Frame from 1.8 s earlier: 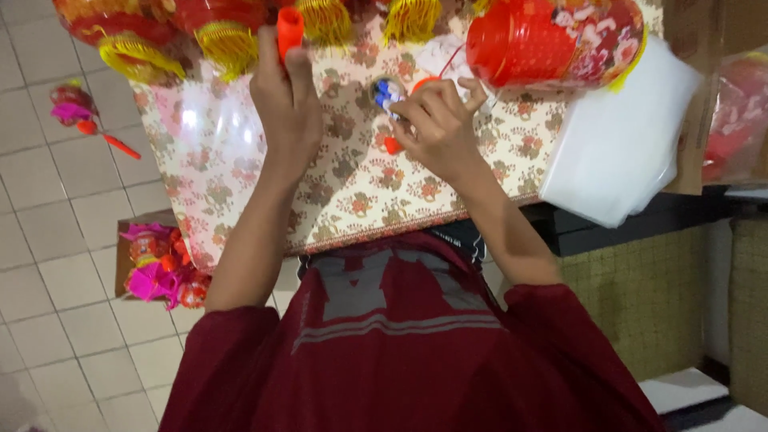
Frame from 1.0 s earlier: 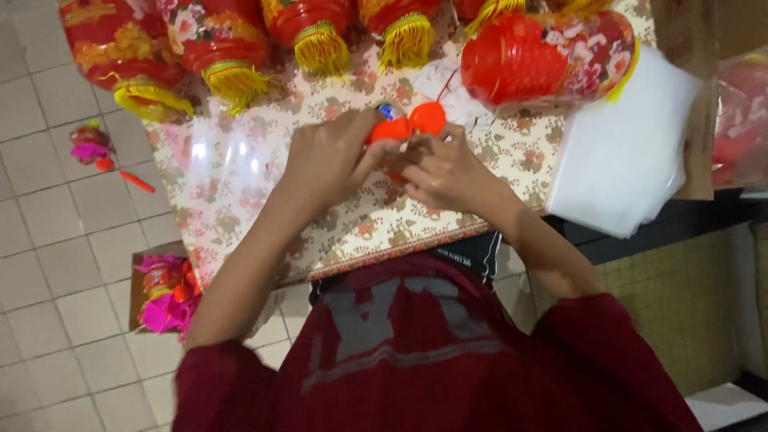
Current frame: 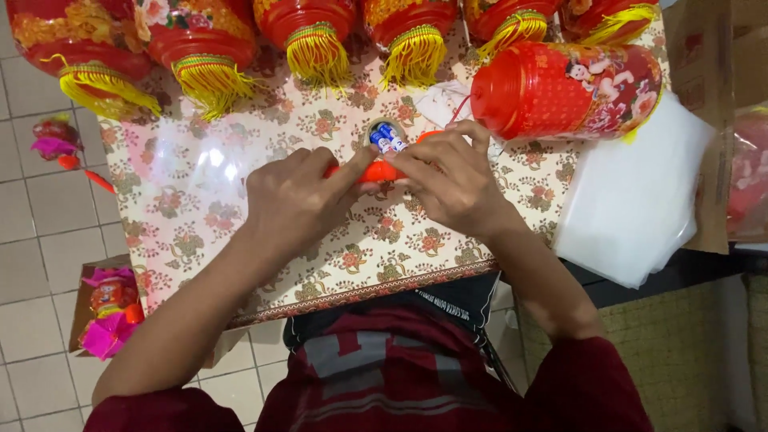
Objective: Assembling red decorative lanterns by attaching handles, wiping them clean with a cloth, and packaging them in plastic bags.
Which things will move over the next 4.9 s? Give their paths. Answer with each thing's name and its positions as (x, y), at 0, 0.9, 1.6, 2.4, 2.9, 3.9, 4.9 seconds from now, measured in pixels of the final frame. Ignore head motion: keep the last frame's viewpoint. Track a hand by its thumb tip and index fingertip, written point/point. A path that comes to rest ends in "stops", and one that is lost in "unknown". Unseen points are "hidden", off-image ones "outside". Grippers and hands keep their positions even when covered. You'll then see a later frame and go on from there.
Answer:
red decorated lantern with yellow tassel: (566, 91) (566, 91) (566, 91) (566, 91) (566, 91) (562, 89) (377, 160)
orange-red plastic stick handle: (366, 172) (371, 170) (368, 169) (369, 173) (373, 174) (355, 148) (288, 172)
white wiping cloth: (446, 106) (446, 106) (446, 106) (446, 106) (446, 106) (446, 106) (479, 123)
left hand: (370, 185)/(373, 153) (371, 178)/(371, 154) (379, 181)/(374, 150) (372, 183)/(373, 160) (368, 176)/(368, 163) (347, 164)/(356, 130) (340, 210)/(293, 94)
right hand: (393, 179)/(391, 162) (405, 176)/(397, 152) (399, 179)/(394, 154) (396, 177)/(400, 159) (387, 182)/(398, 162) (517, 142)/(560, 59) (450, 181)/(422, 89)

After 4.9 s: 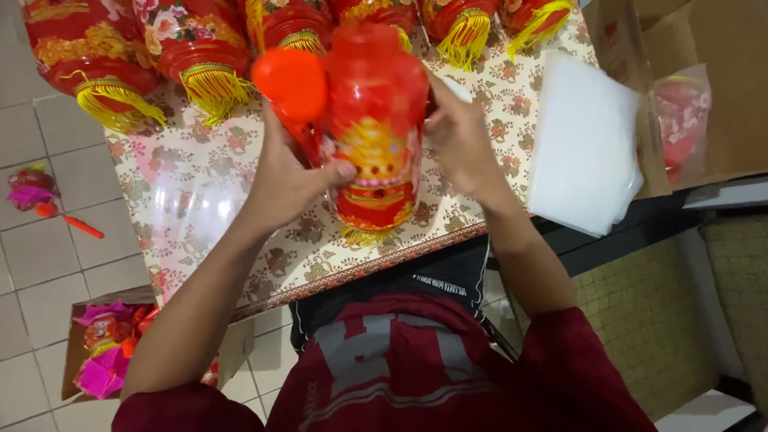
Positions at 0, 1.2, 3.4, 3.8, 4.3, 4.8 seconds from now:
red decorated lantern with yellow tassel: (374, 132) (359, 103) (342, 90) (388, 155) (359, 115) (387, 140)
orange-red plastic stick handle: (305, 142) (295, 130) (270, 114) (314, 149) (277, 120) (304, 145)
white wiping cloth: (454, 91) (377, 161) (339, 170) (429, 128) (348, 165) (442, 140)
left hand: (353, 165)/(302, 80) (352, 153)/(308, 89) (320, 125)/(308, 98) (333, 175)/(344, 118) (341, 164)/(332, 139) (334, 192)/(356, 118)
right hand: (441, 119)/(405, 67) (353, 173)/(347, 158) (343, 209)/(327, 187) (465, 115)/(450, 47) (366, 237)/(359, 181) (456, 163)/(453, 105)

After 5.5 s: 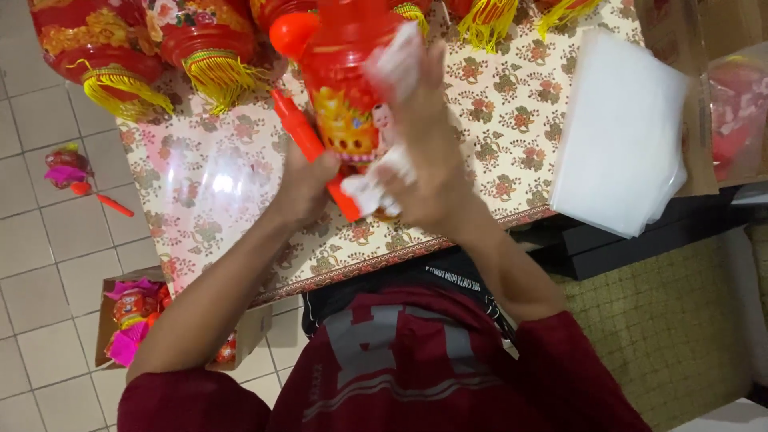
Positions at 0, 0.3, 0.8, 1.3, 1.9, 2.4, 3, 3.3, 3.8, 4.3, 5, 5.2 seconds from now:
red decorated lantern with yellow tassel: (358, 90) (370, 109) (405, 102) (388, 101) (362, 92) (436, 86) (500, 95) (523, 92) (562, 89) (441, 127) (406, 155) (407, 154)
orange-red plastic stick handle: (314, 154) (315, 153) (334, 158) (318, 157) (297, 135) (340, 132) (372, 95) (421, 92) (473, 87) (440, 160) (419, 206) (418, 206)
white wiping cloth: (386, 150) (408, 169) (469, 110) (450, 116) (445, 90) hidden hidden hidden hidden (463, 94) stops
left hand: (328, 159)/(346, 98) (336, 160)/(361, 117) (398, 180)/(363, 105) (377, 186)/(359, 120) (321, 144)/(344, 106) (383, 142)/(363, 60) (380, 92)/(417, 54) (449, 110)/(447, 57) (552, 166)/(512, 91) (408, 185)/(457, 117) (414, 217)/(454, 204) (411, 217)/(453, 205)
right hand: (379, 163)/(406, 80) (416, 175)/(397, 109) (415, 153)/(461, 55) (450, 149)/(438, 61) (449, 100)/(449, 61) (418, 180)/(510, 86) (513, 170)/(571, 73) (534, 168)/(599, 73) (602, 176)/(600, 103) (530, 179)/(543, 135) (455, 194)/(482, 156) (455, 197)/(482, 151)

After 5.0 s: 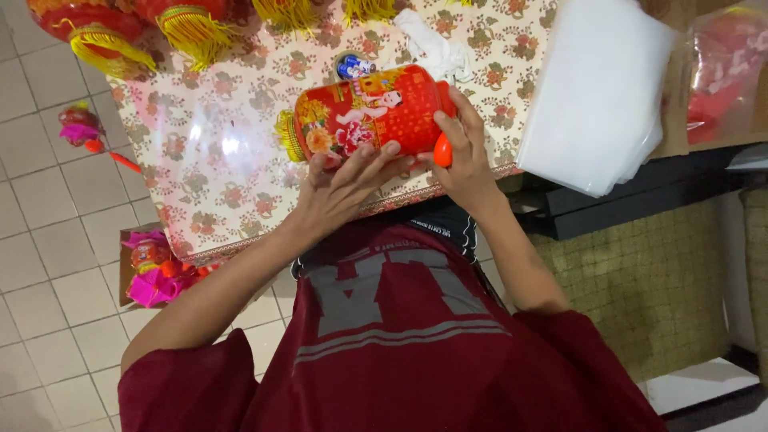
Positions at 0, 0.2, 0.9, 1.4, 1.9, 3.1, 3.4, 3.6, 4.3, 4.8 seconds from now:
orange-red plastic stick handle: (390, 164) (391, 164) (376, 185) stops
clear plastic bag: (596, 91) (596, 91) (596, 91) (603, 106) (591, 106) (756, 131) (611, 68) (598, 100) (696, 144) (572, 106)
left hand: (384, 174)/(414, 161) (383, 174)/(414, 163) (459, 182)/(487, 165) (535, 138)/(545, 126) (537, 92)/(537, 92) outside (547, 90)/(548, 47) (567, 130)/(565, 47) (657, 77)/(668, 97) (499, 69)/(509, 26)
right hand: (417, 152)/(436, 115) (416, 154)/(437, 111) (561, 113)/(587, 87) (578, 124)/(587, 116) (562, 126)/(589, 98) outside (625, 96)/(680, 99) (534, 72)/(555, 75) (753, 134)/(748, 152) (578, 72)/(621, 49)

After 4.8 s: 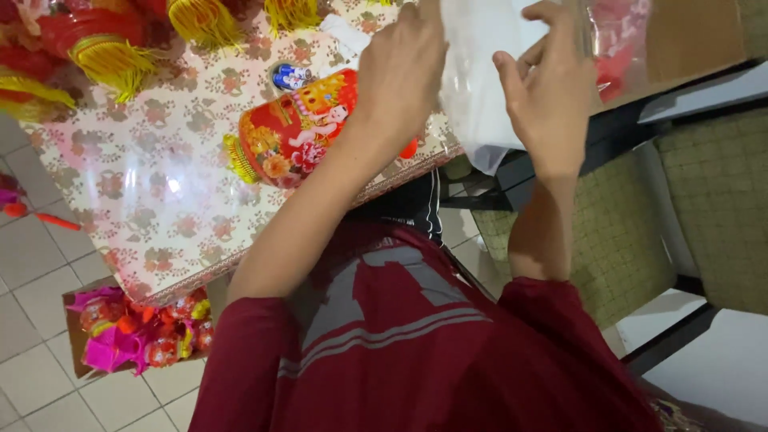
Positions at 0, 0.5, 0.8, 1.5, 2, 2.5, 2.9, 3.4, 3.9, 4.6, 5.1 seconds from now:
red decorated lantern with yellow tassel: (302, 127) (320, 119) (308, 126) (310, 141) (278, 142) (249, 112) (316, 99) (345, 112) (372, 101) (372, 96) (410, 83)
orange-red plastic stick handle: (334, 183) (334, 183) (334, 183) (368, 200) (397, 153) (344, 117) (373, 131) (370, 162) (367, 158) (363, 153) (371, 141)
clear plastic bag: (498, 78) (430, 77) (452, 87) (426, 90) (425, 94) (428, 92) (438, 91) (468, 91) (509, 92) (468, 64) (463, 73)
left hand: (428, 53)/(429, 12) (330, 187)/(351, 92) (324, 188)/(309, 95) (317, 164)/(319, 117) (301, 212)/(208, 123) (288, 206)/(178, 98) (326, 174)/(260, 53) (350, 185)/(325, 65) (388, 160)/(392, 60) (354, 143)/(316, 84) (384, 151)/(339, 89)
right hand: (496, 44)/(527, 19) (456, 68)/(443, 70) (442, 87)/(422, 72) (404, 116)/(404, 89) (429, 106)/(405, 94) (367, 134)/(387, 60) (418, 95)/(415, 77) (428, 89)/(442, 49) (415, 98)/(415, 66) (378, 135)/(374, 62) (365, 123)/(375, 69)

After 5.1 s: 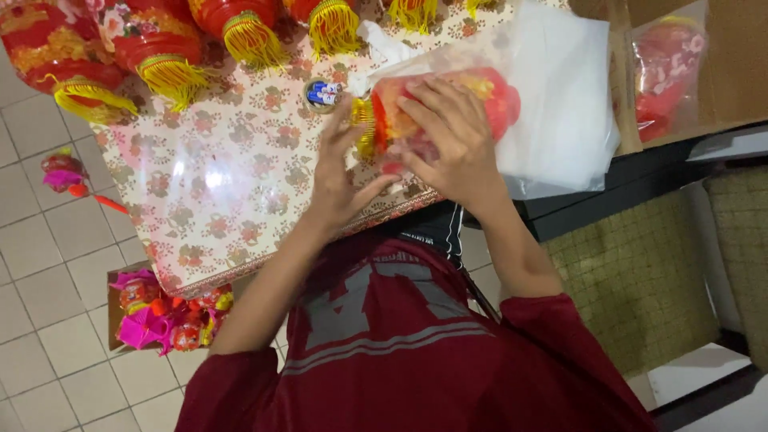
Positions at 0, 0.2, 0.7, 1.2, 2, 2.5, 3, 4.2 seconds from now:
red decorated lantern with yellow tassel: (438, 114) (425, 110) (437, 112) (435, 152) (404, 196) (376, 186) (372, 186) (367, 184)
orange-red plastic stick handle: (394, 168) (401, 171) (391, 129) (378, 77) (427, 126) (400, 116) (433, 138) (425, 133)
clear plastic bag: (486, 114) (493, 109) (467, 131) (428, 144) (411, 130) (377, 117) (388, 130) (387, 158)
left hand: (406, 178)/(366, 119) (420, 185)/(354, 114) (387, 154)/(375, 125) (350, 145)/(356, 144) (320, 162)/(316, 164) (252, 125)/(258, 129) (243, 123)/(168, 108) (261, 134)/(264, 138)
right hand: (389, 152)/(403, 103) (410, 138)/(425, 73) (418, 116)/(418, 67) (480, 105)/(475, 54) (568, 117)/(539, 131) (494, 112)/(486, 111) (513, 106)/(517, 120) (521, 113)/(508, 104)

